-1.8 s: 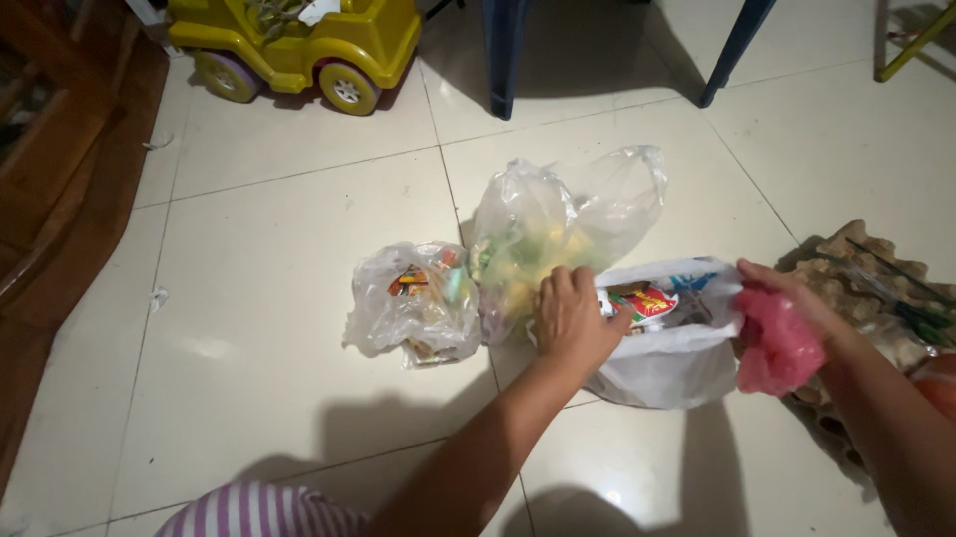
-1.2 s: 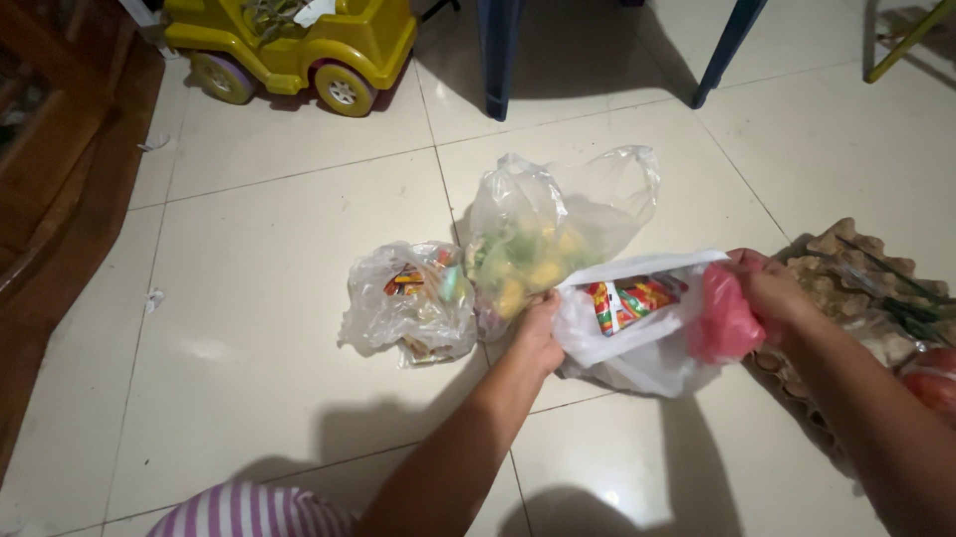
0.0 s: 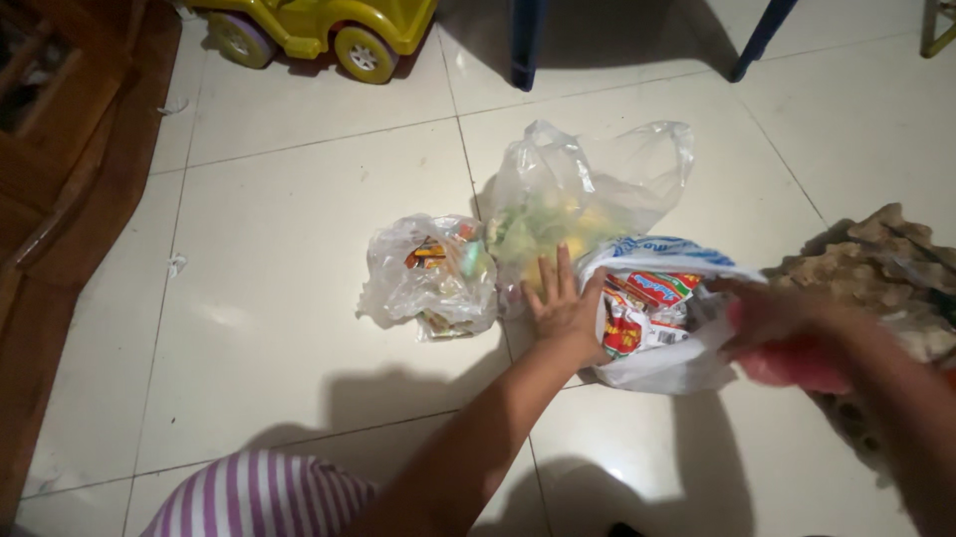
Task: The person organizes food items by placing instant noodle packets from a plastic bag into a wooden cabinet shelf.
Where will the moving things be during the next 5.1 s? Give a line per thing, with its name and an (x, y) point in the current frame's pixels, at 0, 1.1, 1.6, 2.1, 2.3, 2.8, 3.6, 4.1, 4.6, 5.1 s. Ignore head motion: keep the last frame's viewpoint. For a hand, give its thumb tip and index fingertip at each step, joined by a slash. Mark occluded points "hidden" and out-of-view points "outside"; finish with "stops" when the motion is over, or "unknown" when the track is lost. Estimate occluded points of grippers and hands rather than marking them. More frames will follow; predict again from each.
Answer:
pink plastic bag: (789, 355) (709, 234) stops
clear plastic bag of sachets: (430, 274) (430, 274) (430, 274) (430, 274) (430, 274) (399, 284) (446, 285) (469, 280) (464, 299) (472, 266)
left hand: (605, 366)/(599, 266) (631, 309)/(621, 272) (643, 318)/(636, 282) (629, 307)/(625, 277) (594, 283)/(589, 255) (481, 280)/(441, 261) (453, 309)/(451, 275) (424, 291)/(413, 277) (399, 300)/(404, 280) (453, 262)/(451, 225)
right hand: (719, 347)/(721, 264) (808, 259)/(829, 255) (832, 345)/(900, 309) (773, 281)/(795, 267) (676, 268)/(679, 237) (559, 291)/(549, 252) (445, 276)/(437, 266) (523, 296)/(509, 234) (500, 273)/(495, 226) (519, 226)/(514, 191)

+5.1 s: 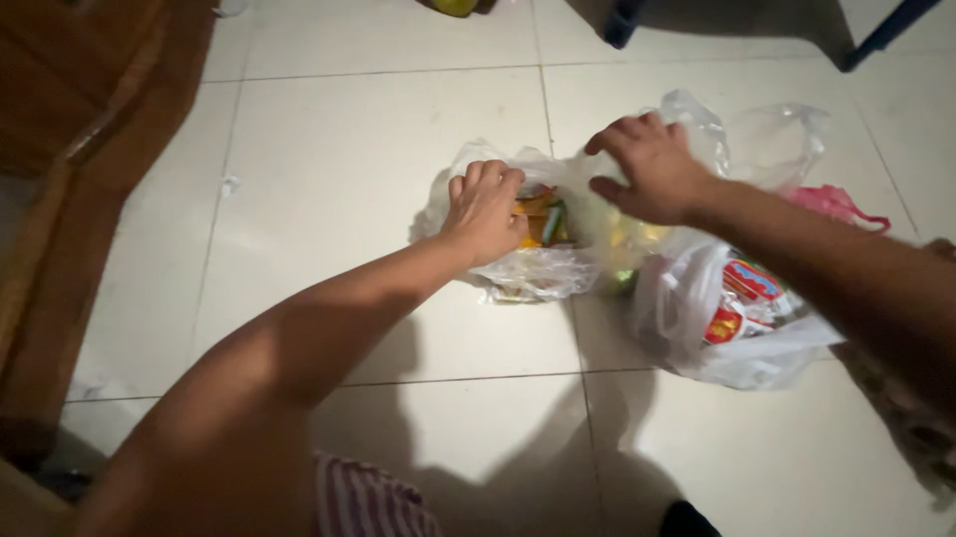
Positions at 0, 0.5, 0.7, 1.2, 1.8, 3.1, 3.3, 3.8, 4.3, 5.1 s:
white plastic bag with blue print: (732, 313) (732, 313) (748, 324) (732, 310) (788, 259) (162, 5) (99, 23) outside outside (51, 223)
clear plastic bag of sachets: (526, 227) (499, 223) (499, 223) (499, 223) (499, 223) (499, 223) (499, 223) hidden hidden hidden
left hand: (518, 222)/(520, 181) (653, 314)/(701, 297) (692, 327)/(696, 277) (684, 280)/(672, 269) (741, 246)/(751, 246) outside outside outside outside outside
right hand: (598, 190)/(595, 151) (731, 250)/(721, 227) (764, 292)/(755, 263) (810, 305)/(824, 251) (885, 162)/(872, 165) outside outside outside outside outside

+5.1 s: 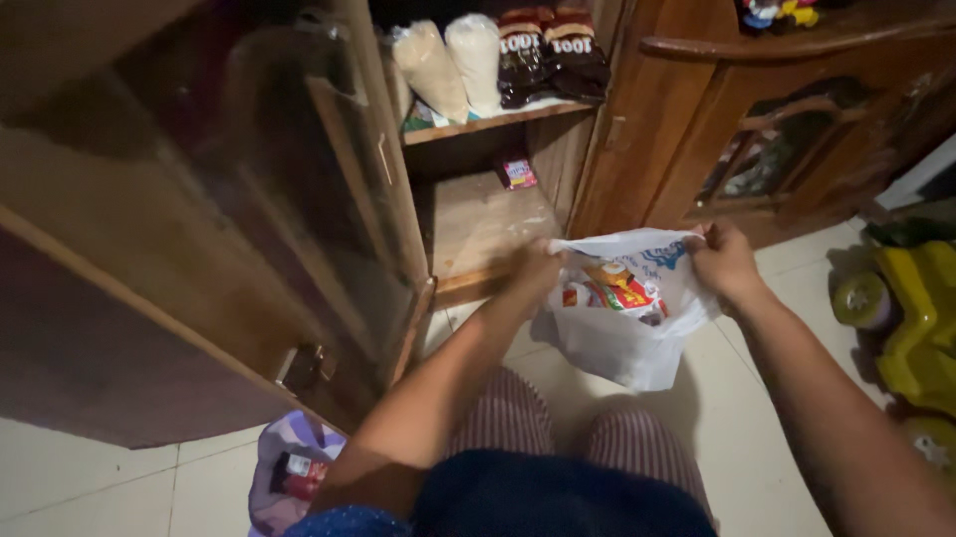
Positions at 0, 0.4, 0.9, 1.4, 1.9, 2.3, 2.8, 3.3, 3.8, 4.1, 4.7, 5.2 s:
white plastic bag with blue print: (624, 306) (616, 338) (610, 334) (620, 316) (610, 341) stops
instant noodle packet: (615, 288) (615, 288) (615, 288) (615, 288) (608, 317) (600, 300) (614, 280) (659, 211) (664, 216) (623, 229) (568, 214) (554, 233)
instant noodle packet: hidden hidden hidden hidden hidden hidden (574, 321) (577, 247) (570, 229) (549, 240) (550, 212) hidden
left hand: (565, 253)/(559, 255) (565, 313)/(558, 313) (561, 332)/(555, 327) (604, 353)/(614, 335) (583, 341)/(556, 320) (579, 350)/(566, 313) (576, 332)/(558, 298) (567, 250)/(546, 236) (552, 234)/(541, 220) (538, 243)/(539, 238) (585, 256)/(580, 238) (547, 229)/(557, 236)
right hand: (687, 237)/(688, 235) (672, 307)/(672, 303) (663, 315)/(668, 299) (610, 352)/(614, 318) (627, 341)/(626, 347) (602, 331)/(610, 336) (621, 321)/(622, 331) (689, 251)/(705, 250) (692, 252)/(713, 251) (654, 256)/(662, 252) (601, 250)/(601, 234) (590, 247)/(580, 242)

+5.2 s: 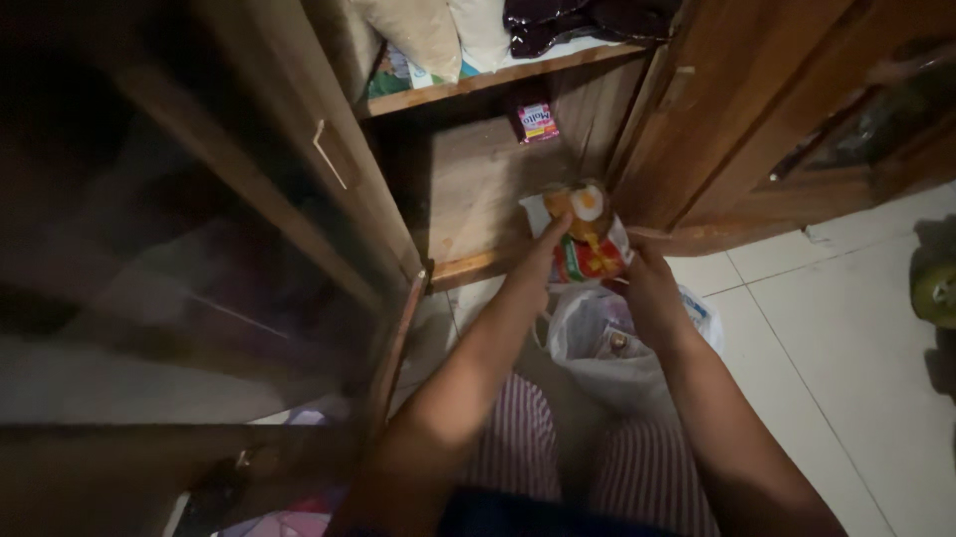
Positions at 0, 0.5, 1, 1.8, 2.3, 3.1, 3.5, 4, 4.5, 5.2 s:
instant noodle packet: (578, 233) (546, 225) (546, 207) (548, 199) stops
instant noodle packet: (620, 343) (620, 343) (620, 343) (620, 354) (620, 359) (613, 347) (605, 361) (665, 330) (591, 318) (583, 326)
left hand: (566, 214)/(577, 217) (543, 212)/(532, 219) (540, 201)/(542, 197) (618, 309)/(616, 294) (603, 381)/(601, 352) (596, 376)/(567, 342) (587, 371)/(563, 349) (627, 352)/(595, 309) (575, 325)/(566, 311) (569, 332)/(553, 323)
right hand: (623, 244)/(608, 233) (588, 241)/(587, 227) (581, 257)/(592, 240) (651, 318)/(638, 320) (608, 378)/(638, 344) (618, 360)/(638, 334) (604, 377)/(620, 353) (690, 344)/(698, 344) (632, 365)/(626, 353) (596, 388)/(605, 362)

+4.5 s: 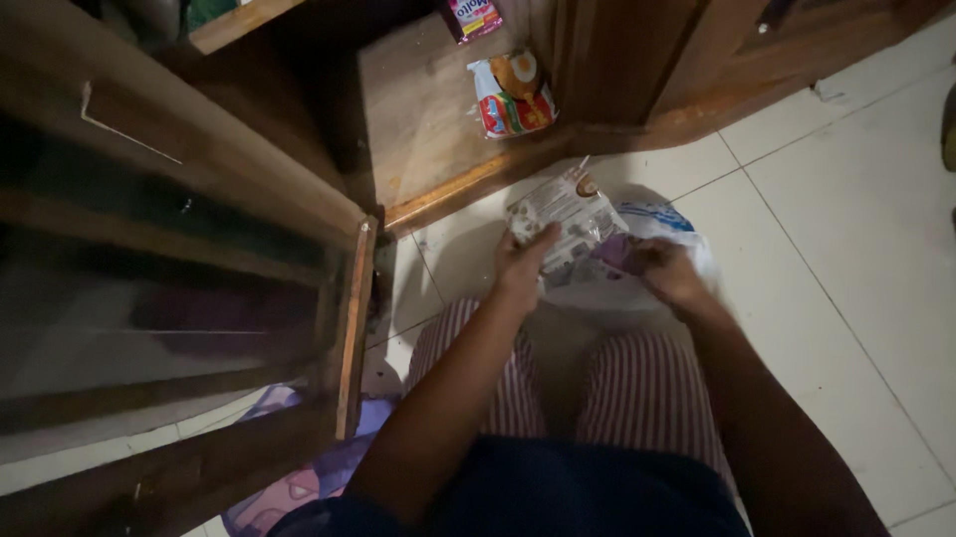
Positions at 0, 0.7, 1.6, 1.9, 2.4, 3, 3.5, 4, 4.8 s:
instant noodle packet: (565, 219) (556, 230) (572, 318) hidden hidden hidden hidden hidden (451, 100)
instant noodle packet: hidden hidden (590, 266) (595, 273) (607, 253) (463, 142) (459, 117) (455, 120) (377, 105)
left hand: (557, 228)/(548, 214) (550, 238)/(535, 230) (570, 268)/(590, 263) (545, 258)/(577, 257) (528, 224)/(568, 230) (455, 135)/(461, 136) (453, 107)/(445, 104) (461, 129)/(425, 129) (383, 122)/(367, 139)
right hand: (632, 259)/(625, 248) (598, 289)/(605, 261) (602, 339)/(594, 338) (656, 312)/(684, 285) (637, 246)/(637, 227) (566, 181)/(573, 169) (554, 164)/(554, 154) (537, 134)/(541, 114) (538, 138)/(539, 126)

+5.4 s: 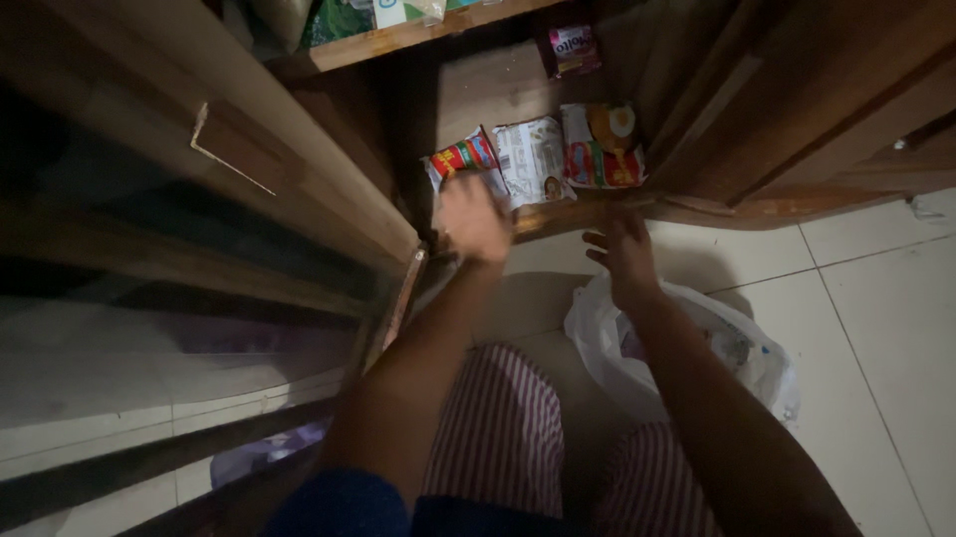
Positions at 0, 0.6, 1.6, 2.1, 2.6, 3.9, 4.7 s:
white plastic bag with blue print: (684, 355) (684, 355) (684, 355) (684, 355) (684, 355) (633, 362) (641, 353)
instant noodle packet: (532, 161) (529, 160) (518, 189) stops
instant noodle packet: (463, 164) (449, 190) stops
left hand: (492, 206)/(463, 185) (532, 207)/(535, 185) (505, 221)/(472, 200) (513, 235)/(526, 184) (604, 306)/(602, 261) (590, 431)/(589, 408) (607, 392)/(613, 373)
right hand: (614, 220)/(610, 208) (588, 214)/(579, 203) (534, 237)/(538, 208) (558, 238)/(568, 204) (602, 302)/(616, 266) (696, 382)/(688, 376) (626, 367)/(662, 339)

